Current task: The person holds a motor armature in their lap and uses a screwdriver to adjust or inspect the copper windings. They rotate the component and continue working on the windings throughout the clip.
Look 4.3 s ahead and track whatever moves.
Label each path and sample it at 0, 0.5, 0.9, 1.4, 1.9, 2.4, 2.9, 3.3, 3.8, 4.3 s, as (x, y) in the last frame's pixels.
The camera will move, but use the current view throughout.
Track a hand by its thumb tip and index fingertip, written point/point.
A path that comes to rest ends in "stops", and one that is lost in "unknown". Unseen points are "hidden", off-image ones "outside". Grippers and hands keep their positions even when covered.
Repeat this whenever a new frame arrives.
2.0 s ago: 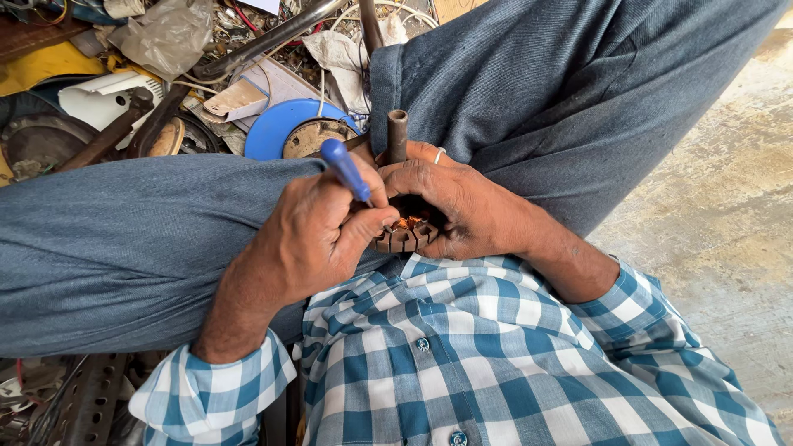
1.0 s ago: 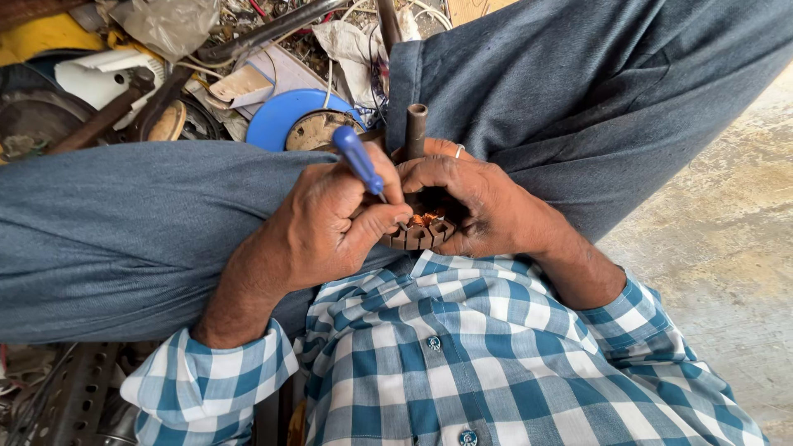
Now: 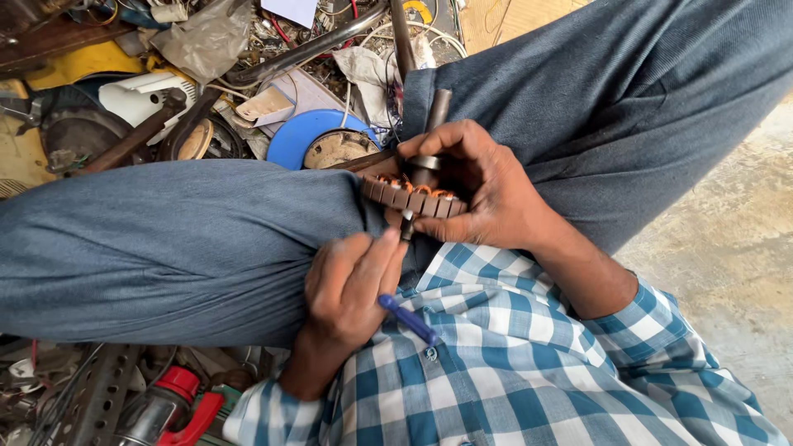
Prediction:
motor armature with copper windings and shaft: (415, 196) (415, 188) (419, 183) (416, 178) (419, 174) (425, 180) (435, 193) (422, 169) (419, 148) (422, 149)
blue-handled screwdriver: (387, 302) (399, 229) (377, 210) (387, 206) (407, 215) (268, 239) (416, 266) (414, 204) (391, 167) (421, 180)
left hand: (402, 243)/(389, 227) (403, 207)/(399, 200) (399, 195)/(392, 190) (399, 196)/(393, 185) (409, 193)/(405, 184) (270, 252)/(315, 233) (423, 247)/(425, 223) (416, 187)/(407, 174) (409, 158)/(401, 160) (417, 167)/(411, 158)
right hand: (422, 230)/(426, 154) (415, 228)/(425, 153) (418, 220)/(426, 146) (413, 219)/(426, 165) (405, 207)/(424, 168) (446, 206)/(438, 170) (454, 218)/(456, 180) (411, 203)/(433, 160) (408, 180)/(424, 142) (411, 179)/(436, 146)

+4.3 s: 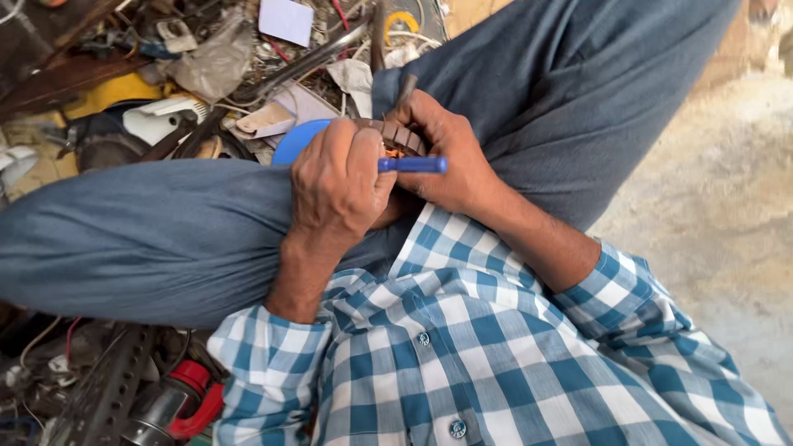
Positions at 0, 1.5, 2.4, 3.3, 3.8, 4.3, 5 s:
motor armature with copper windings and shaft: (388, 136) (409, 208) (401, 190) (398, 192) (394, 191) (389, 185) (387, 182)
blue-handled screwdriver: (385, 165) hidden (399, 274) (399, 275) (362, 187) (371, 174) (357, 177)
right hand: (380, 166)/(401, 133) (438, 230)/(439, 199) (418, 212)/(424, 178) (410, 215)/(413, 180) (403, 207)/(393, 190) (402, 198)/(389, 168) (396, 197)/(390, 167)

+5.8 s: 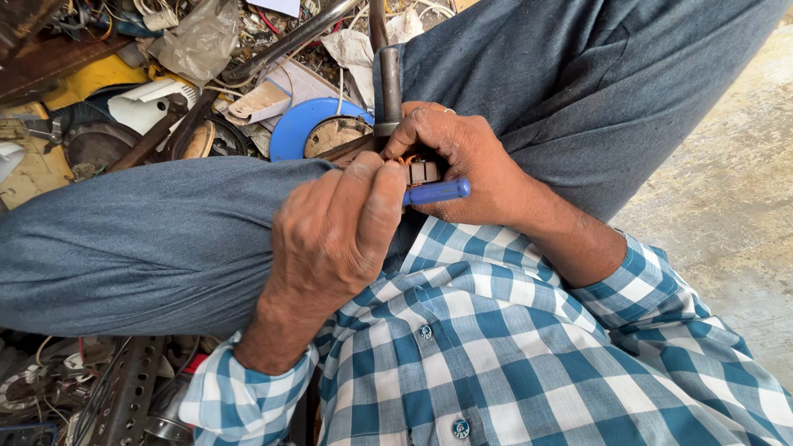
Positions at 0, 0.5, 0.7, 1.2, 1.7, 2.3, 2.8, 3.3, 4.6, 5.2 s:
motor armature with copper windings and shaft: (399, 171) (390, 174) (389, 171) (392, 159) (395, 153) (398, 174) (406, 202) (360, 153) (317, 105) (379, 120)
blue-handled screwdriver: (408, 197) (402, 224) (396, 233) (373, 233) (361, 227) (291, 256) (355, 225) (235, 187) (210, 126) (262, 108)
left hand: (394, 187)/(388, 164) (384, 207)/(380, 203) (382, 213)/(381, 210) (378, 213)/(354, 196) (378, 226)/(360, 204) (362, 260)/(347, 236) (398, 218)/(378, 179) (337, 190)/(308, 137) (303, 112)/(279, 81) (343, 145)/(325, 84)
right hand: (391, 191)/(400, 161) (394, 191)/(396, 161) (391, 190)/(394, 159) (401, 181)/(398, 149) (412, 180)/(389, 140) (418, 194)/(399, 165) (424, 220)/(413, 193) (485, 84)/(391, 51) (358, 79)/(353, 7) (470, 58)/(328, 106)

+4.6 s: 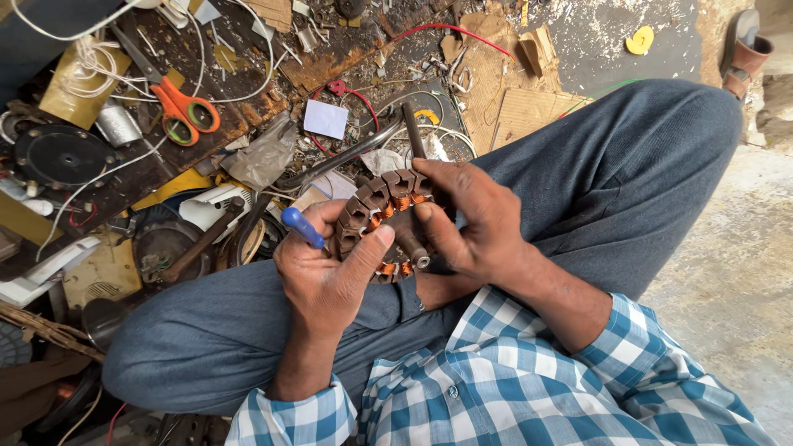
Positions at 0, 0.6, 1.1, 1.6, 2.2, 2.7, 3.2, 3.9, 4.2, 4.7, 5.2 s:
motor armature with copper windings and shaft: (394, 225) (439, 236) (449, 224) (441, 235) (438, 224) (434, 248) (438, 296) (450, 287) (451, 278) (453, 244) (455, 243)
blue-handled screwdriver: (316, 240) (357, 228) (403, 338) (416, 325) (409, 255) (415, 240) (402, 257) (305, 294) (196, 277) (343, 362) (388, 382)
left hand: (384, 230)/(367, 208) (413, 254)/(403, 212) (449, 303)/(415, 261) (432, 278)/(431, 258) (410, 233)/(402, 234) (410, 225)/(405, 224) (410, 232)/(402, 238) (363, 283)/(341, 283) (266, 286)/(295, 275) (415, 326)/(405, 320) (440, 344)/(434, 334)
right hand: (424, 208)/(424, 163) (506, 195)/(394, 223) (515, 240)/(404, 184) (495, 264)/(403, 196) (476, 239)/(400, 186) (463, 279)/(403, 215) (483, 353)/(413, 286) (481, 302)/(414, 274) (477, 268)/(416, 260) (476, 236)/(419, 219) (474, 234)/(419, 216)

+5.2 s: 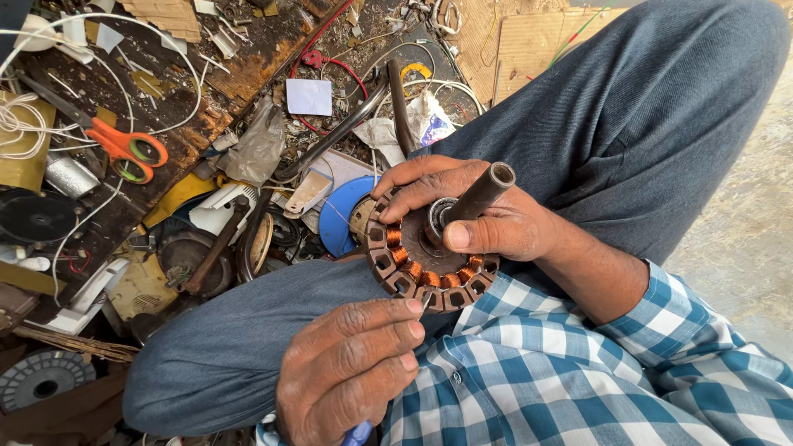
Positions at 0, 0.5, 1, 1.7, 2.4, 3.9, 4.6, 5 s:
motor armature with copper windings and shaft: (432, 245) (432, 242) (430, 239) (429, 238) (429, 237) (457, 290) (451, 285) (448, 280)
blue-handled screwdriver: (368, 415) (390, 412) (380, 416) (378, 417) (376, 418) (332, 425) (360, 439) (371, 436)
left hand: (424, 362)/(412, 358) (433, 368)/(427, 366) (424, 362)/(427, 355) (422, 362)/(422, 354) (425, 359)/(422, 352) (425, 389)/(395, 366) (436, 384)/(402, 370) (441, 374)/(410, 364)
right hand: (448, 237)/(393, 217) (453, 223)/(394, 211) (450, 222)/(392, 208) (450, 217)/(393, 208) (449, 217)/(392, 207) (474, 264)/(406, 287) (466, 260)/(403, 278) (461, 255)/(400, 274)

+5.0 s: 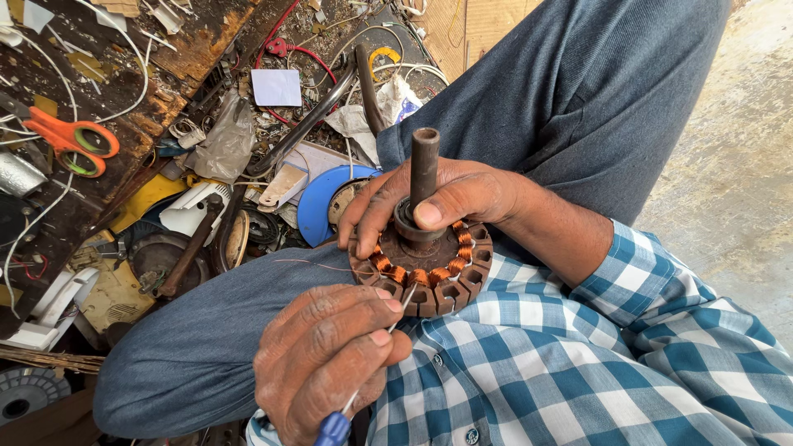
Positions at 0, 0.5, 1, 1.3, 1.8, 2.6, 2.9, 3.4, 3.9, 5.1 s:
motor armature with copper windings and shaft: (420, 249) (421, 249) (418, 247) (419, 249) (418, 249) (429, 246) (420, 222) (376, 139) (386, 137) (386, 113)
blue-handled screwdriver: (348, 406) (336, 403) (320, 390) (328, 397) (319, 393) (371, 353) (361, 316) (334, 263) (346, 236) (403, 228)
left hand: (417, 341)/(384, 332) (412, 345)/(379, 337) (402, 335)/(368, 323) (409, 350)/(375, 337) (400, 339)/(369, 329) (428, 341)/(412, 298) (418, 289)/(392, 261) (381, 225)/(337, 202) (363, 195)/(343, 189) (398, 208)/(406, 192)
right hand: (430, 221)/(372, 248) (428, 222)/(374, 248) (424, 220)/(366, 244) (426, 225)/(366, 246) (426, 224)/(366, 246) (432, 206)/(373, 242) (426, 127)/(358, 185) (444, 104)/(361, 100) (446, 106)/(353, 105) (448, 67)/(363, 85)

